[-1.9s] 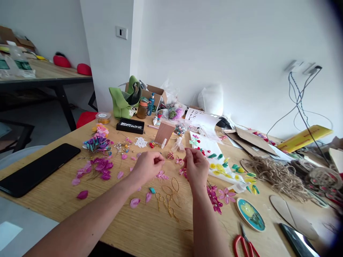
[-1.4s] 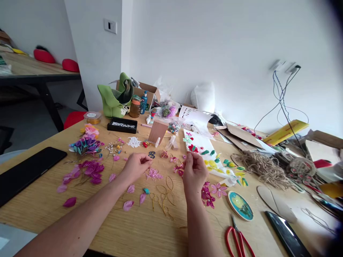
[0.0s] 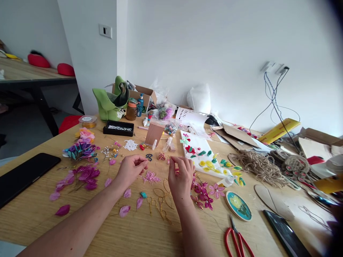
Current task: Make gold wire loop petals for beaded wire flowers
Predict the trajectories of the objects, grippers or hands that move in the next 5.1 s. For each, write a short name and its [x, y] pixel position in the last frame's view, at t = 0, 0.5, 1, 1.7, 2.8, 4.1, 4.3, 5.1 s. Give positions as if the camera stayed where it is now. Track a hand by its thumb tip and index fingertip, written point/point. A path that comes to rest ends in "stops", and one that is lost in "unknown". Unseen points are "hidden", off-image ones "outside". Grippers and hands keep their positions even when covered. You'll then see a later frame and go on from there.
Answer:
gold wire petal loop: [159, 159] [155, 163] [153, 164] [162, 161] [156, 157] [121, 137] [154, 149] [155, 167]
right hand: [173, 160]/[170, 159] [161, 164]/[159, 164] [158, 165]/[155, 168] [174, 154]/[172, 157] [164, 156]/[164, 164] [109, 112]/[99, 113] [167, 132]/[162, 128] [164, 168]/[158, 169]

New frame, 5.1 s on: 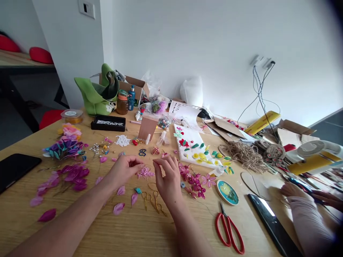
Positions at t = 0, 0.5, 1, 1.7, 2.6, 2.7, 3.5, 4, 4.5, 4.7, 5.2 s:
gold wire petal loop: [149, 163] [146, 166] [146, 166] [145, 167] [166, 163] [166, 162] [146, 166] [150, 161] [145, 166] stops
right hand: [158, 163]/[152, 164] [150, 166]/[148, 167] [149, 167]/[146, 170] [151, 166]/[148, 170] [225, 158]/[219, 158] [220, 157]/[216, 157] [150, 167]/[147, 171] [165, 158]/[162, 157] [148, 167]/[145, 171] stops

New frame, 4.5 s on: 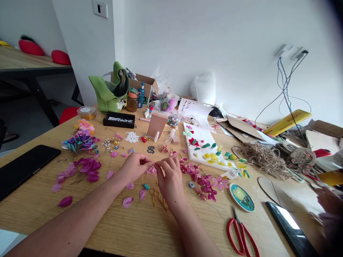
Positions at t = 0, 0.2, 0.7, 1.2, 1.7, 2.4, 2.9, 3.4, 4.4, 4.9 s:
left hand: [156, 163]/[153, 166] [156, 163]/[153, 167] [156, 164]/[153, 167] [153, 161]/[153, 163] [154, 162]/[154, 165] [158, 161]/[155, 165] [157, 159]/[155, 168] [157, 155]/[157, 166] [158, 160]/[154, 173] [161, 166]/[161, 162]
right hand: [157, 165]/[154, 168] [158, 164]/[154, 169] [158, 166]/[155, 169] [168, 160]/[164, 161] [159, 163]/[156, 166] [159, 164]/[155, 168] stops

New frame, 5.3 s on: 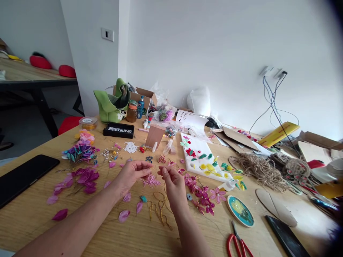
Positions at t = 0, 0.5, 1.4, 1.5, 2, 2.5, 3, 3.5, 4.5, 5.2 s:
gold wire petal loop: [156, 168] [154, 170] [154, 174] [153, 174] [153, 175] [153, 175] [152, 176] [155, 176] [209, 256] outside
left hand: [155, 171]/[154, 167] [155, 171]/[154, 164] [154, 172]/[157, 166] [155, 173]/[157, 166] [155, 173]/[157, 167] [155, 173]/[156, 167] [155, 172]/[156, 166] [155, 171]/[155, 158] [159, 179]/[158, 171] [160, 180]/[160, 175]
right hand: [163, 167]/[159, 168] [156, 172]/[154, 179] [155, 175]/[154, 182] [154, 175]/[153, 182] [153, 175]/[152, 182] [153, 175]/[151, 182] [153, 176]/[150, 183] [156, 175]/[157, 183] outside [199, 221]/[194, 221]

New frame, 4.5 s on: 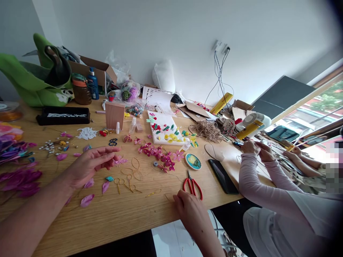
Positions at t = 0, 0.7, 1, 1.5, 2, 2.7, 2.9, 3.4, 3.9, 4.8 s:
left hand: [118, 156]/[119, 150] [118, 156]/[121, 153] [117, 156]/[121, 154] [122, 159]/[124, 157] [127, 163]/[122, 171] [126, 162]/[121, 169] [126, 163]/[121, 169] [126, 175]/[121, 176] [126, 176]/[118, 180] [123, 185]/[121, 184]
right hand: [177, 196]/[178, 206] [162, 178]/[159, 180] [146, 174]/[143, 177] [147, 171]/[145, 176] [132, 172]/[131, 173] [131, 179]/[125, 183] [131, 180]/[124, 185] [130, 182]/[127, 188] [120, 187]/[124, 192] [117, 192]/[121, 186]

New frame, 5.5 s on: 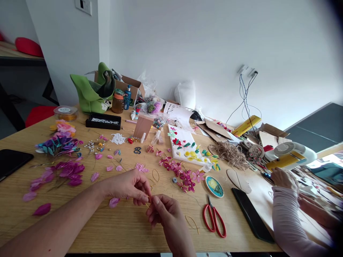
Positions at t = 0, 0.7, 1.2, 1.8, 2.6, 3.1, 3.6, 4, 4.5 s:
gold wire petal loop: [150, 203] [150, 208] [144, 213] stops
thin gold wire strand: hidden hidden hidden [148, 173] [148, 170] [150, 171] [149, 166] [144, 160] [143, 165]
left hand: [151, 203]/[151, 199] [150, 211]/[152, 203] [154, 181]/[151, 184] [148, 172]/[150, 174] [146, 167]/[148, 169] [145, 167]/[147, 167] [147, 164]/[147, 163] [145, 157]/[144, 159] [146, 159]/[139, 165]
right hand: [154, 197]/[148, 207] [147, 207]/[151, 220] [153, 217]/[148, 226] [147, 185]/[144, 185] [150, 179]/[147, 180] [156, 178]/[154, 176] [154, 168]/[152, 173] [145, 163]/[148, 168] [143, 166]/[145, 173]

